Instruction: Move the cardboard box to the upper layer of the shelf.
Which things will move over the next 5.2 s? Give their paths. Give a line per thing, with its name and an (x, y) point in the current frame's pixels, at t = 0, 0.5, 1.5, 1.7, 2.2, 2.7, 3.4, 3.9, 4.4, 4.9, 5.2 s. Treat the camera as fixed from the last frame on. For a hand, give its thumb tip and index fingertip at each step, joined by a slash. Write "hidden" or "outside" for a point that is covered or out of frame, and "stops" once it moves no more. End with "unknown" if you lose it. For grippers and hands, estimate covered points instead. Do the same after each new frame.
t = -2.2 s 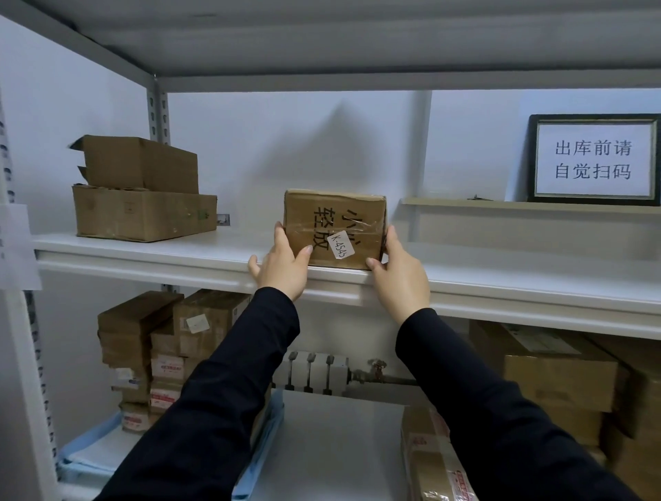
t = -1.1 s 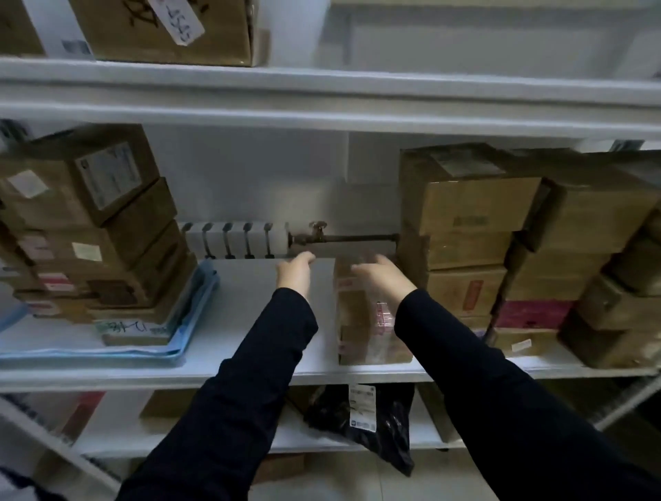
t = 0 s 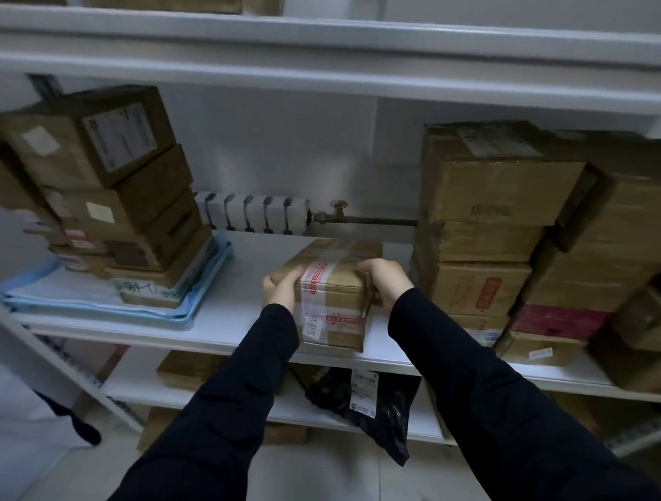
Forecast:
cardboard box with red and white tape, label K-9115: (333, 293) (282, 263) (158, 120) (140, 70) outside outside outside outside outside outside outside
left hand: (305, 268)/(286, 277) (204, 247)/(235, 268) outside unknown
right hand: (351, 267)/(353, 269) (338, 211)/(383, 208) (289, 50)/(327, 132) outside/(325, 46) unknown

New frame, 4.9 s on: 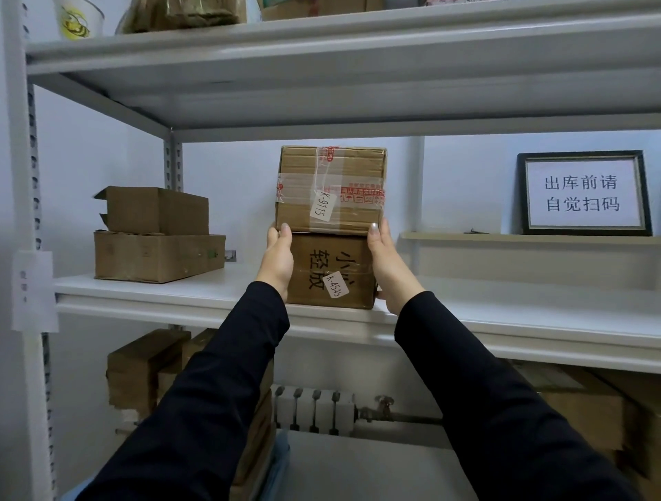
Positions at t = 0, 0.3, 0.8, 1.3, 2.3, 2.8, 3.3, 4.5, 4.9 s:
plain cardboard box with shipping label and printed barcode: (573, 403) (573, 403) (573, 403) (573, 403) (544, 399) (501, 393) (496, 396) (450, 456) (397, 473)
worn cardboard box with clear tape: (574, 467) (574, 467) (574, 467) (574, 467) (574, 467) (565, 452) (544, 445) (570, 486) outside
left hand: (284, 224)/(271, 224) (286, 228)/(267, 226) (301, 261)/(272, 250) (356, 348)/(367, 344) (523, 369)/(504, 405) (468, 376)/(480, 385) (461, 388)/(483, 393) outside/(432, 495) outside
right hand: (375, 221)/(385, 213) (370, 224)/(386, 215) (385, 272)/(388, 264) (446, 350)/(437, 356) (580, 389)/(594, 369) (564, 403)/(568, 404) (557, 428)/(571, 425) (564, 480)/(534, 411) outside/(514, 431)

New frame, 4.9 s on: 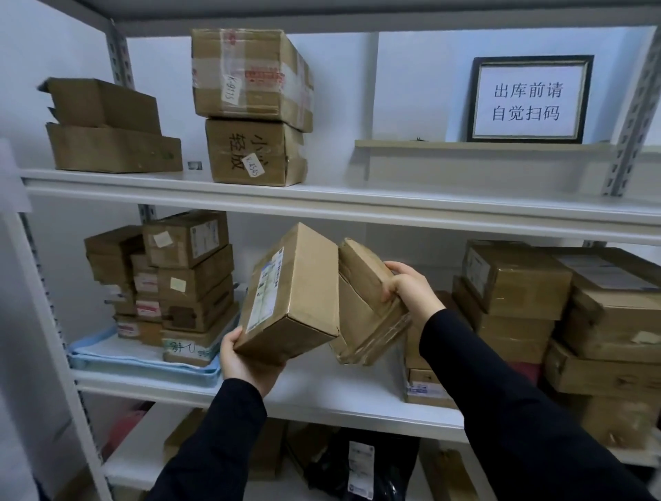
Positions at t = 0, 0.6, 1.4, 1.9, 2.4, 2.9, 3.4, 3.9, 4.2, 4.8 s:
plain cardboard box with shipping label and printed barcode: (289, 294) (262, 223) (315, 206) (340, 186) (336, 169) (335, 166) (329, 165) (331, 165) (331, 166) (318, 166)
worn cardboard box with clear tape: (370, 303) (353, 216) (373, 113) (355, 114) (348, 100) (346, 103) (324, 102) (318, 104) (317, 105) (305, 107)
left hand: (247, 323)/(266, 319) (214, 262)/(236, 249) (273, 200)/(282, 198) (299, 125)/(301, 163) (334, 142)/(276, 132) (316, 154)/(272, 142) (308, 148)/(279, 129) (309, 147)/(275, 129) (307, 151)/(279, 134) (293, 151)/(269, 135)
right hand: (382, 300)/(375, 267) (380, 251)/(408, 211) (421, 148)/(429, 148) (418, 84)/(411, 98) (379, 113)/(400, 93) (357, 149)/(383, 126) (362, 125)/(370, 120) (362, 132)/(365, 126) (358, 141)/(369, 141) (342, 140)/(354, 142)

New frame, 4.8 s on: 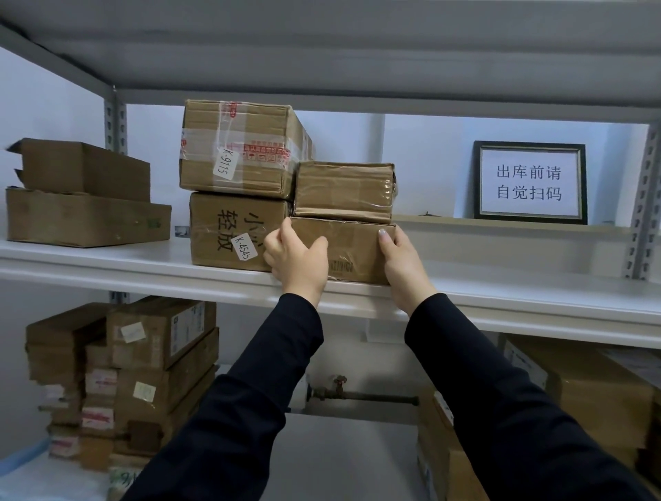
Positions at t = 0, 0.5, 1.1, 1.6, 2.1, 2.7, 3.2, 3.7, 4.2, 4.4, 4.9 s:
cardboard box with red printed stamps: (444, 449) (444, 449) (444, 449) (444, 449) (454, 442) (415, 428) (402, 446) (352, 384) (316, 256) (309, 236) (334, 143)
left hand: (319, 236)/(288, 216) (320, 243)/(285, 218) (380, 307)/(392, 303) (429, 393)/(435, 394) (460, 423)/(466, 450) (399, 432)/(404, 439) (382, 407)/(389, 440) (316, 403)/(323, 381) (213, 243)/(248, 271) (145, 199)/(233, 205) (257, 118)/(271, 107)
right hand: (376, 225)/(383, 224) (375, 230)/(390, 222) (437, 298)/(428, 306) (481, 392)/(484, 392) (472, 408)/(474, 405) (473, 389)/(472, 409) (467, 377)/(444, 398) (448, 331)/(402, 360) (432, 215)/(419, 248) (453, 154)/(453, 173) (453, 112)/(440, 115)

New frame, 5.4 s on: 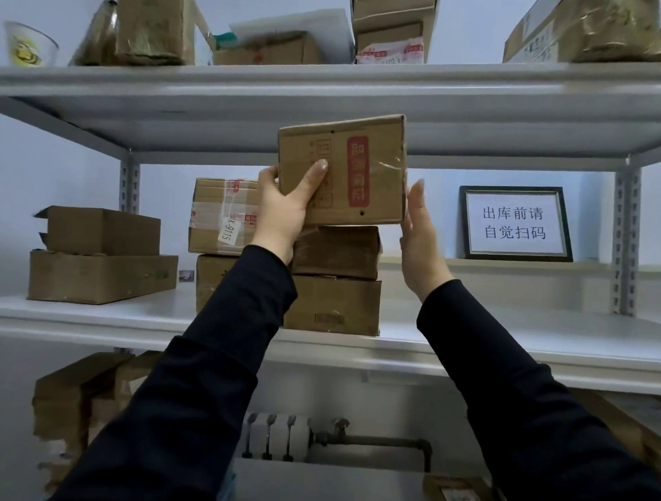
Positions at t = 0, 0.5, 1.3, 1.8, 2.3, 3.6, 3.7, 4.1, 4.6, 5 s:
cardboard box with red printed stamps: (343, 171) (340, 179) (351, 188) (335, 186) stops
cardboard box with blue and white tape: (456, 489) (456, 489) (456, 489) (456, 489) (456, 489) (456, 489) (456, 489) (456, 489) outside (534, 500)
left hand: (323, 164)/(294, 164) (312, 190)/(298, 184) (317, 201)/(295, 190) (294, 280)/(287, 267) (307, 281)/(281, 273) (394, 434)/(403, 436) (398, 444)/(409, 445) (434, 500)/outside outside (453, 483)/(431, 499)
right hand: (412, 184)/(386, 179) (365, 200)/(366, 194) (381, 199)/(380, 202) (370, 227)/(388, 230) (368, 241)/(375, 238) (442, 428)/(436, 431) (444, 437)/(437, 441) (471, 494)/(471, 499) outside (463, 494)/(461, 499)

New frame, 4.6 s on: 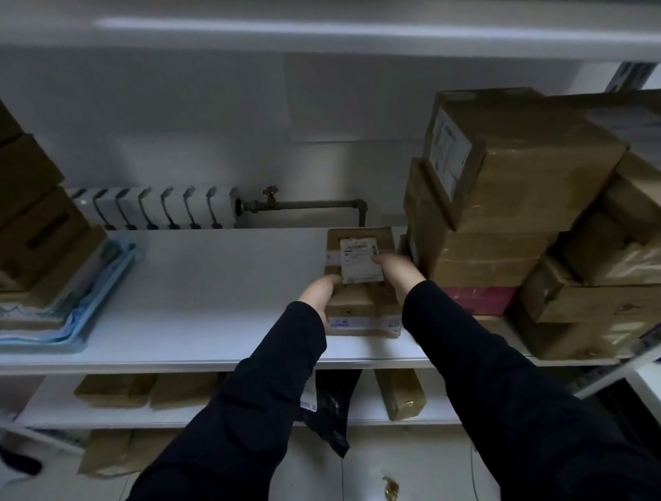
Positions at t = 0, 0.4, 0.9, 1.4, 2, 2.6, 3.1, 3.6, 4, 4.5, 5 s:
cardboard box with blue and white tape: (362, 282) (345, 274) (273, 254) (66, 195) hidden hidden outside outside outside outside outside
left hand: (347, 275)/(344, 286) (337, 238)/(321, 253) (203, 237)/(228, 260) unknown
right hand: (372, 259)/(370, 262) (356, 246)/(359, 249) (317, 185)/(360, 194) (254, 125)/(325, 177) unknown

